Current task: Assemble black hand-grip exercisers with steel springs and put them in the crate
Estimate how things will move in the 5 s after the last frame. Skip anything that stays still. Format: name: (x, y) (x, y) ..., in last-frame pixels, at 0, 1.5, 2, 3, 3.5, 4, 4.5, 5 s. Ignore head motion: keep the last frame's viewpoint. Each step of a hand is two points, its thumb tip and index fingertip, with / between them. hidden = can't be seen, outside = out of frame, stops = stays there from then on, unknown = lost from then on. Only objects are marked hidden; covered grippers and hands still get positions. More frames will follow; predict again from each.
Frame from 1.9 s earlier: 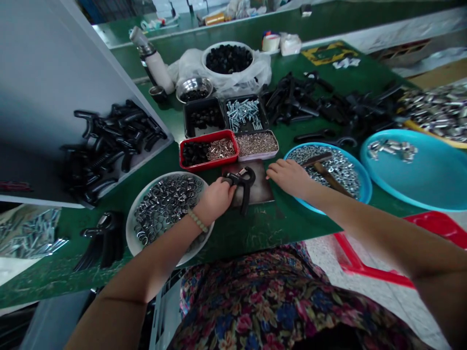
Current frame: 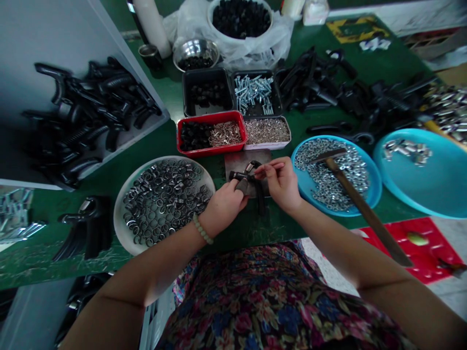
small pink-handled pin tool: (265, 169) (262, 166) (259, 163) (283, 163) stops
left hand: (245, 197)/(242, 192) (246, 196)/(245, 184) (246, 194)/(241, 192) (264, 121)/(261, 122) (249, 161)/(249, 161) (251, 175)/(246, 172) (251, 177)/(246, 174) (249, 189)/(248, 186)
right hand: (267, 167)/(269, 169) (263, 165)/(264, 166) (261, 145)/(263, 153) (273, 128)/(272, 128) (266, 150)/(262, 152) (262, 164)/(259, 165) stops

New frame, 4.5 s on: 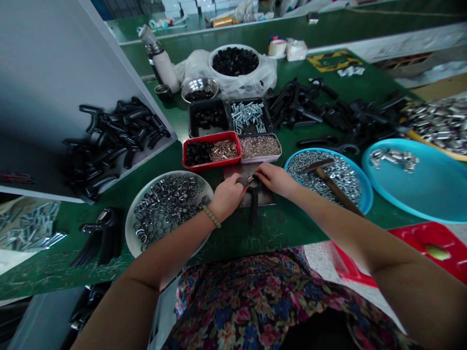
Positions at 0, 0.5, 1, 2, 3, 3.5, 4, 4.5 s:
wooden-handled hammer: (339, 193) (339, 193) (339, 193) (312, 178) (270, 177) (268, 190) (305, 199) (304, 204)
left hand: (246, 187)/(243, 185) (245, 198)/(244, 195) (248, 200)/(247, 195) (245, 200)/(247, 192) (245, 199)/(243, 201) (244, 147)/(239, 147) (257, 148)/(255, 146) (252, 160)/(253, 156)
right hand: (256, 175)/(255, 176) (255, 177)/(255, 179) (255, 174)/(256, 175) (289, 174)/(293, 159) (276, 185)/(267, 172) (275, 200)/(268, 186) (299, 193)/(295, 179) (297, 197)/(292, 185)

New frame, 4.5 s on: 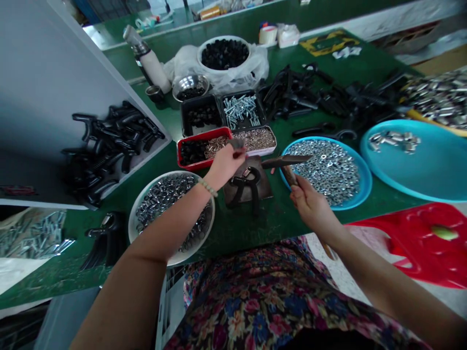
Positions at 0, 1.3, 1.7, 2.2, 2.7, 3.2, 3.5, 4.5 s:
wooden-handled hammer: (300, 194) (288, 196) (277, 190) (308, 190) (339, 191) stops
small black plastic cap: hidden hidden hidden hidden hidden (203, 169) (214, 184) (239, 207)
left hand: (245, 154)/(247, 150) (247, 186)/(247, 183) (235, 205)/(237, 190) (193, 178)/(192, 171) (191, 152)/(188, 149) (201, 168)/(203, 162) (215, 189)/(214, 179) (238, 212)/(243, 203)
right hand: (293, 188)/(288, 176) (281, 191)/(277, 180) (275, 195)/(267, 177) unknown

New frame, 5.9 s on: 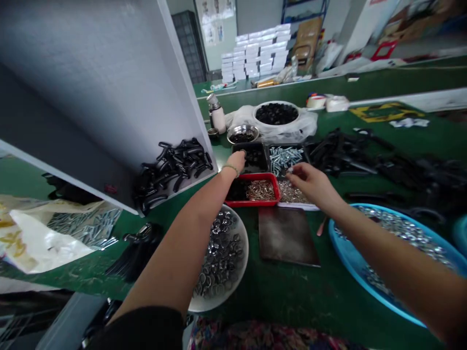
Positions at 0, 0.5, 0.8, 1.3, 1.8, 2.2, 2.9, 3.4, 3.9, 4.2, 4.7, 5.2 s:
silver bolt: (290, 171) (322, 212) (304, 232) (293, 261) (282, 252) (294, 262) (418, 293) (357, 277) (328, 277) (342, 265) (333, 272) (314, 259)
black adjustment knob: hidden (271, 178) (293, 227) (285, 271) (289, 268) (299, 274) (436, 314) (377, 297) (341, 296) (364, 284) (349, 284) (329, 273)
small metal ring: hidden hidden hidden hidden hidden (288, 254) (327, 269) (363, 282) (331, 282) (349, 272) (338, 276) (320, 265)
small silver nut: hidden hidden hidden hidden hidden hidden (384, 259) (351, 268) (325, 272) (332, 256) (332, 271) (311, 254)
left hand: (244, 161)/(245, 160) (271, 182)/(272, 176) (293, 230)/(289, 219) (285, 272)/(286, 263) (236, 227)/(235, 225) (295, 268)/(286, 247) (383, 267)/(385, 262) (360, 277)/(356, 268) (331, 274)/(335, 272) (305, 250)/(329, 258) (337, 280)/(356, 285) (192, 183)/(187, 178)
right hand: (288, 177)/(289, 176) (316, 214)/(317, 209) (297, 236)/(294, 229) (299, 260)/(297, 264) (291, 272)/(286, 263) (312, 292)/(295, 274) (441, 321)/(430, 302) (384, 304)/(367, 286) (355, 302)/(341, 286) (371, 293)/(357, 274) (347, 281)/(339, 270) (336, 275)/(328, 263)

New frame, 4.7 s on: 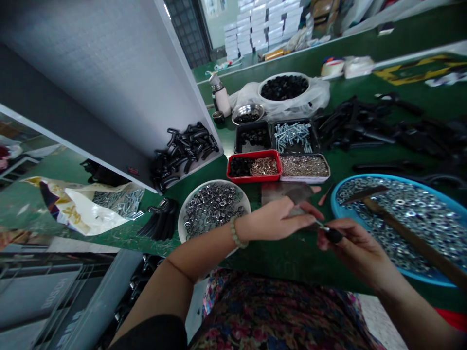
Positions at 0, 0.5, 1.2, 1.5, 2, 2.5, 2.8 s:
black plastic grip handle: hidden hidden (268, 217) (274, 224) (279, 231) (279, 232) (276, 219)
silver bolt: (321, 227) (304, 216) (295, 235) (298, 230) (296, 243) (296, 241) hidden
black adjustment knob: (334, 235) (318, 228) (305, 244) (304, 242) (303, 249) (301, 244) (294, 225)
small metal ring: (325, 229) (309, 221) (299, 238) (299, 233) hidden hidden hidden
small silver nut: (318, 224) (302, 213) (294, 232) (297, 226) hidden hidden hidden
left hand: (317, 227)/(335, 231) (199, 162)/(193, 157) (280, 223)/(278, 213) (288, 221)/(277, 210) (296, 246)/(289, 228) (295, 242)/(288, 226) (293, 230)/(285, 208)
right hand: (332, 233)/(327, 225) (321, 227)/(317, 220) (315, 256)/(298, 243) (312, 251)/(297, 239) (308, 253)/(299, 242) (302, 245)/(299, 231) (292, 228)/(299, 229)

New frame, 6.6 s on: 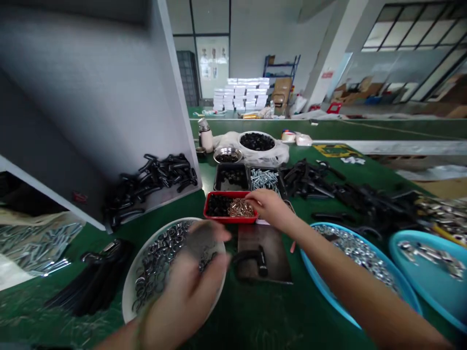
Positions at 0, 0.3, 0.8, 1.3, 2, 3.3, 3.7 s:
wooden-handled hammer: (373, 301) (373, 301) (373, 301) (373, 301) (348, 269) (416, 302) (416, 302)
black plastic grip handle: (252, 258) (258, 256) (257, 254) (257, 253) (257, 254) (249, 243) (251, 248)
black adjustment knob: (263, 271) (263, 268) (261, 265) (261, 265) (260, 266) (262, 237) (264, 244)
right hand: (243, 203)/(242, 195) (239, 204)/(239, 205) (267, 240)/(267, 242) (265, 247)/(264, 250) (336, 262)/(337, 255) unknown

